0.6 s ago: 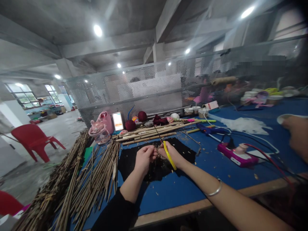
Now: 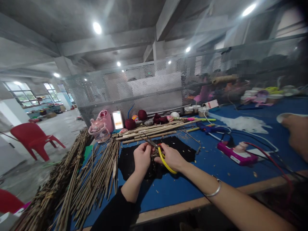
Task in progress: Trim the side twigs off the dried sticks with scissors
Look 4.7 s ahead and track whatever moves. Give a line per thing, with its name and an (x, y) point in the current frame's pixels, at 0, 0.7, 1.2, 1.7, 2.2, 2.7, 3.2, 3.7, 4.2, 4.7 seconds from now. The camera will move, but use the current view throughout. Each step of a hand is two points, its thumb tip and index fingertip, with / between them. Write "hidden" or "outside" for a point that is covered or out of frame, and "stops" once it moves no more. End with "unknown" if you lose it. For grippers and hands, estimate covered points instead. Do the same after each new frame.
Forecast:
yellow-handled scissors: (159, 149) (161, 147) (192, 135) (186, 127) (170, 127) (165, 137) (159, 143) (158, 144) (158, 144) (160, 141)
thin dried stick: (152, 155) (154, 154) (150, 151) (153, 153) (147, 154) (148, 167) (139, 138) (145, 144) (144, 144) (127, 144)
left hand: (151, 144)/(153, 145) (152, 147)/(153, 150) (152, 148)/(150, 147) (155, 146)/(155, 148) (147, 142)/(148, 146) (154, 144)/(156, 142) (139, 138)/(139, 135) (145, 145)/(147, 139) (144, 145)/(146, 139) (128, 144)/(128, 139)
right hand: (156, 159)/(160, 151) (158, 152)/(163, 150) (197, 140)/(196, 137) (175, 133)/(179, 130) (159, 139)/(163, 134) (156, 147)/(158, 144) (158, 148)/(159, 152) (157, 147)/(160, 155) (155, 146)/(164, 155) (155, 145)/(163, 149)

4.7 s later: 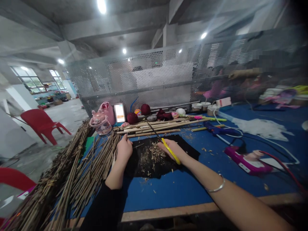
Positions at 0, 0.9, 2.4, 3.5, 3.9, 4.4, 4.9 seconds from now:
thin dried stick: (128, 140) (127, 153) stops
thin dried stick: (139, 146) (153, 144) stops
left hand: (129, 140)/(129, 134) (151, 142)/(151, 143) stops

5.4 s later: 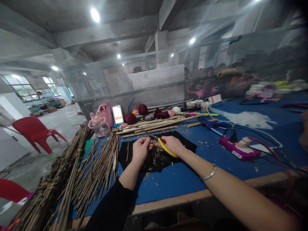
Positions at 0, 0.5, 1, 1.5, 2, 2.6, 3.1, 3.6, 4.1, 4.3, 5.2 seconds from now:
yellow-handled scissors: (158, 139) (158, 140) (159, 137) (164, 134) (164, 133) (159, 139) stops
thin dried stick: (151, 142) (150, 142) (152, 142) (157, 142) (157, 143) (151, 141) (150, 140) (149, 140) (149, 139) (147, 139) (148, 142)
left hand: (151, 138)/(150, 139) (151, 138)/(151, 139) (153, 140)/(152, 139) (159, 146)/(160, 143) (159, 145)/(161, 147) (151, 138)/(153, 138) (150, 138)/(152, 139) (148, 138)/(151, 139) (148, 137)/(150, 140) (147, 137)/(148, 136) (148, 139)/(151, 142)
right hand: (156, 144)/(163, 146) (155, 146)/(159, 142) (156, 142)/(162, 143) (159, 143)/(161, 140) (158, 140)/(162, 139) (155, 148)/(159, 143) (155, 147)/(161, 146) (156, 148)/(158, 143) (155, 146)/(161, 146) stops

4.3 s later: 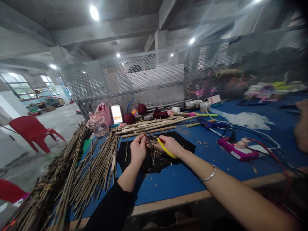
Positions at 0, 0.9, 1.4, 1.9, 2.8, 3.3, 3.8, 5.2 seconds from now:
yellow-handled scissors: (158, 139) (157, 141) (166, 133) (165, 132) (158, 138) (161, 141) stops
thin dried stick: (127, 151) (127, 151) (133, 146) (139, 140) (152, 146) (162, 153) (162, 153) (157, 153)
left hand: (146, 137)/(147, 136) (148, 139)/(150, 142) unknown
right hand: (154, 146)/(159, 145) (155, 147)/(161, 145) (163, 136)/(169, 139) (162, 136)/(166, 139) (155, 147)/(158, 146) (158, 150)/(160, 142) (159, 154)/(161, 143) (157, 152)/(160, 144)

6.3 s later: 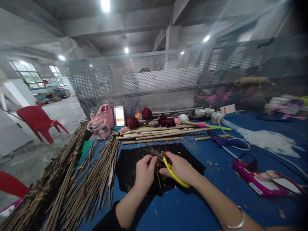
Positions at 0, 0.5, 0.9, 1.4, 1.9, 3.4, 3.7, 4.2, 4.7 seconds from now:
thin dried stick: (158, 175) (157, 173) (156, 171) (156, 171) (155, 170) (156, 170) (156, 170) (156, 171) (154, 167)
left hand: (156, 157)/(158, 163) (157, 158)/(159, 160) (156, 157)/(157, 157) (157, 158)/(158, 156) (155, 156)/(155, 154) (156, 157)/(158, 156) (155, 156)/(157, 157) (156, 156)/(158, 156) (153, 155)/(154, 153)
right hand: (161, 171)/(164, 161) (162, 164)/(170, 163) (163, 166)/(168, 163) (161, 166)/(164, 162) (162, 165)/(167, 165) (160, 163)/(163, 162) (159, 168)/(162, 160) (158, 167)/(163, 163) (159, 165)/(163, 162)

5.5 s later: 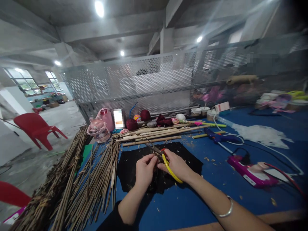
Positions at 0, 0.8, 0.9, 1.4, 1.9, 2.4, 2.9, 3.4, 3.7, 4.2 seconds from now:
left hand: (157, 157)/(158, 156) (155, 156)/(156, 154) (155, 156)/(156, 154) (156, 156)/(157, 157) (155, 155)/(156, 154) (156, 156)/(156, 153) (155, 155)/(155, 152) (156, 156)/(158, 153) (156, 155)/(157, 153) (155, 155)/(154, 150)

